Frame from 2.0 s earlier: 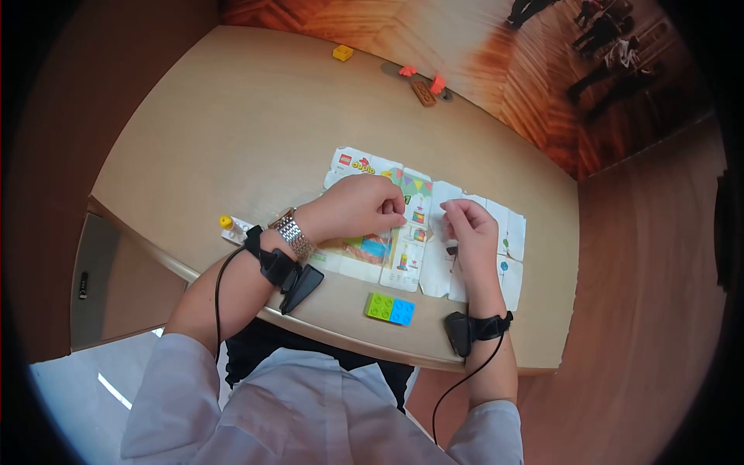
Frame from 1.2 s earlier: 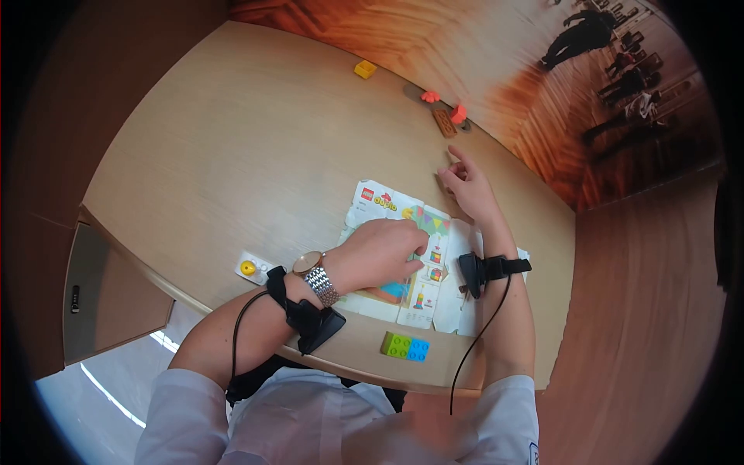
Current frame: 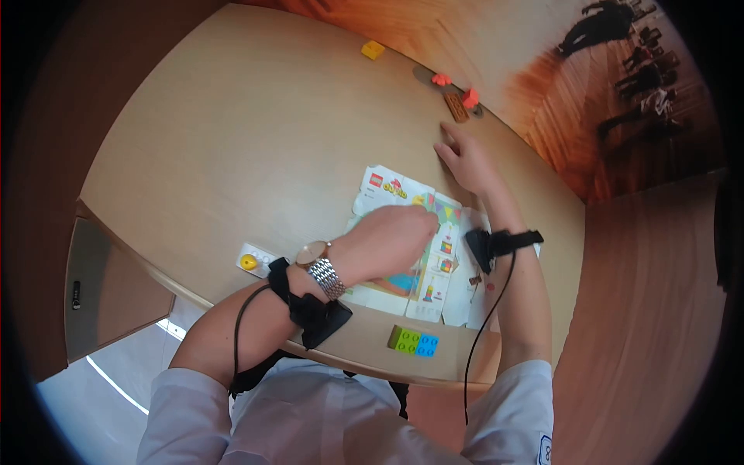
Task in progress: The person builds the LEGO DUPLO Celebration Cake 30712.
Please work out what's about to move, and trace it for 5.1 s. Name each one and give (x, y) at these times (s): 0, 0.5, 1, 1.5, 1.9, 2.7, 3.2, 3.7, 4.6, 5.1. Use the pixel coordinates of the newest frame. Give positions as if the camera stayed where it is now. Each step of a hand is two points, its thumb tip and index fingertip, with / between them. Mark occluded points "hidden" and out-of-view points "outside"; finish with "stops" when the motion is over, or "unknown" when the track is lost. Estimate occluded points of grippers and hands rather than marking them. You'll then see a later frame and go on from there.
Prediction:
yellow square brick: (372, 50) (372, 50) (371, 58) (371, 67) (370, 74) (469, 253) (471, 256) (483, 251) (491, 257) (491, 260)
right hand: (435, 144)/(443, 124) (370, 121)/(388, 65) (358, 87)/(374, 37) (354, 69)/(358, 38) (365, 94)/(354, 80) (464, 257)/(459, 234) (458, 258)/(453, 232) (475, 254)/(476, 222) (476, 256)/(483, 223) (476, 255)/(482, 223)

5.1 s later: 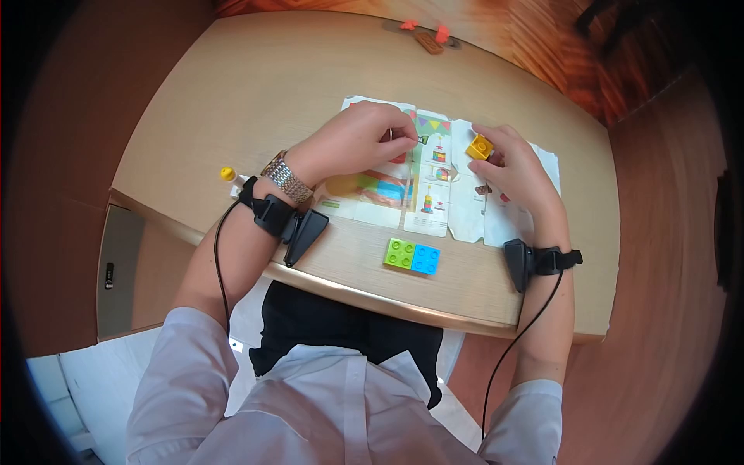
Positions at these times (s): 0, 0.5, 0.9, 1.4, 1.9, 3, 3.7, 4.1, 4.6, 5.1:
brown flat rectangular plate: (428, 42) (428, 42) (428, 42) (428, 42) (428, 42) (428, 42) (427, 75) (420, 122) (499, 123) (492, 132)
left hand: (410, 142)/(406, 139) (409, 140)/(406, 138) (407, 135)/(404, 132) (388, 170)/(392, 165) (379, 272)/(375, 241) (389, 273)/(394, 241) (387, 273)/(390, 242) (387, 274)/(390, 241) stops
right hand: (474, 161)/(475, 130) (472, 162)/(472, 127) (472, 163)/(472, 128) (473, 162)/(472, 129) (472, 160)/(473, 128) (423, 56)/(433, 27) (433, 76)/(420, 50) (436, 129)/(426, 107) (501, 131)/(508, 126) (496, 140)/(502, 136)

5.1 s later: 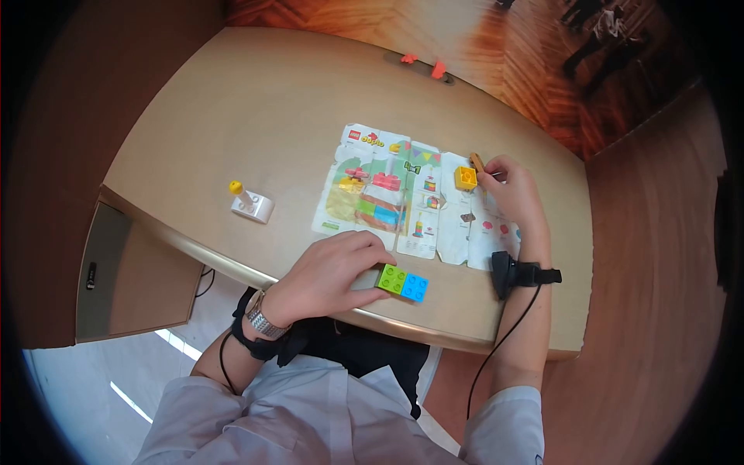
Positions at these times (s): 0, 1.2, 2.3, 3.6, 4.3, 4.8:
yellow square brick: (465, 178) (465, 178) (465, 178) (413, 282) stops
blue square brick: (414, 287) (414, 287) (429, 235) (425, 235) (426, 236) (391, 278)
right hand: (481, 173)/(486, 169) (481, 172)/(489, 161) (424, 252)/(430, 228) (408, 295)/(416, 267) (431, 242)/(435, 207) (396, 293)/(392, 261)

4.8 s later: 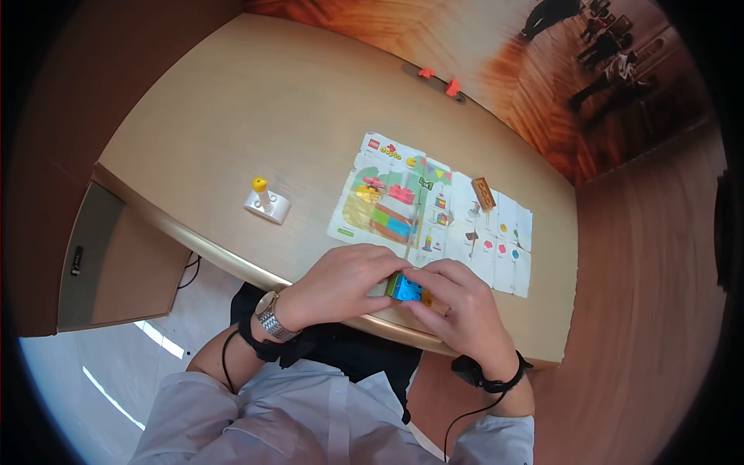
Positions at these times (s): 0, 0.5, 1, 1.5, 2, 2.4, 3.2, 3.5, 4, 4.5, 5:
brown flat rectangular plate: (484, 194) (484, 194) (484, 194) (484, 194) (484, 194) (484, 194) (486, 182) (455, 215) (418, 293) stops
coral square brick: (453, 88) (453, 88) (453, 88) (430, 93) (436, 115) (440, 289) (429, 298) (429, 298) hidden hidden hidden
right hand: (411, 303)/(411, 273) (407, 302)/(408, 267) (456, 112)/(467, 98) (433, 95)/(439, 81) (424, 114)/(434, 103) (435, 304)/(437, 270) (477, 187)/(484, 165) (460, 220)/(468, 203) (423, 311)/(422, 280) (447, 151)/(454, 131) (417, 81)/(419, 68)

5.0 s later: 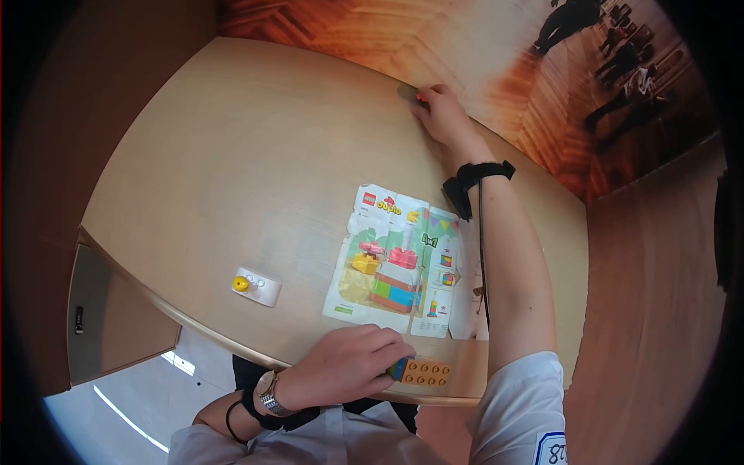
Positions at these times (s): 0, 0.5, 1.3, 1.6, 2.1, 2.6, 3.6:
coral flower piece: (421, 96) (434, 124) (422, 378) (430, 378) stops
left hand: (389, 375)/(407, 352) (389, 373)/(406, 351) (395, 374)/(405, 347) (394, 373)/(408, 348) (394, 372)/(408, 346) (393, 374)/(405, 344) outside/(439, 438)
right hand: (415, 106)/(416, 90) (426, 120)/(432, 109) (422, 388)/(426, 362) (427, 387)/(433, 365) (454, 412)/(464, 402) (396, 454)/(402, 441) outside/(453, 440)

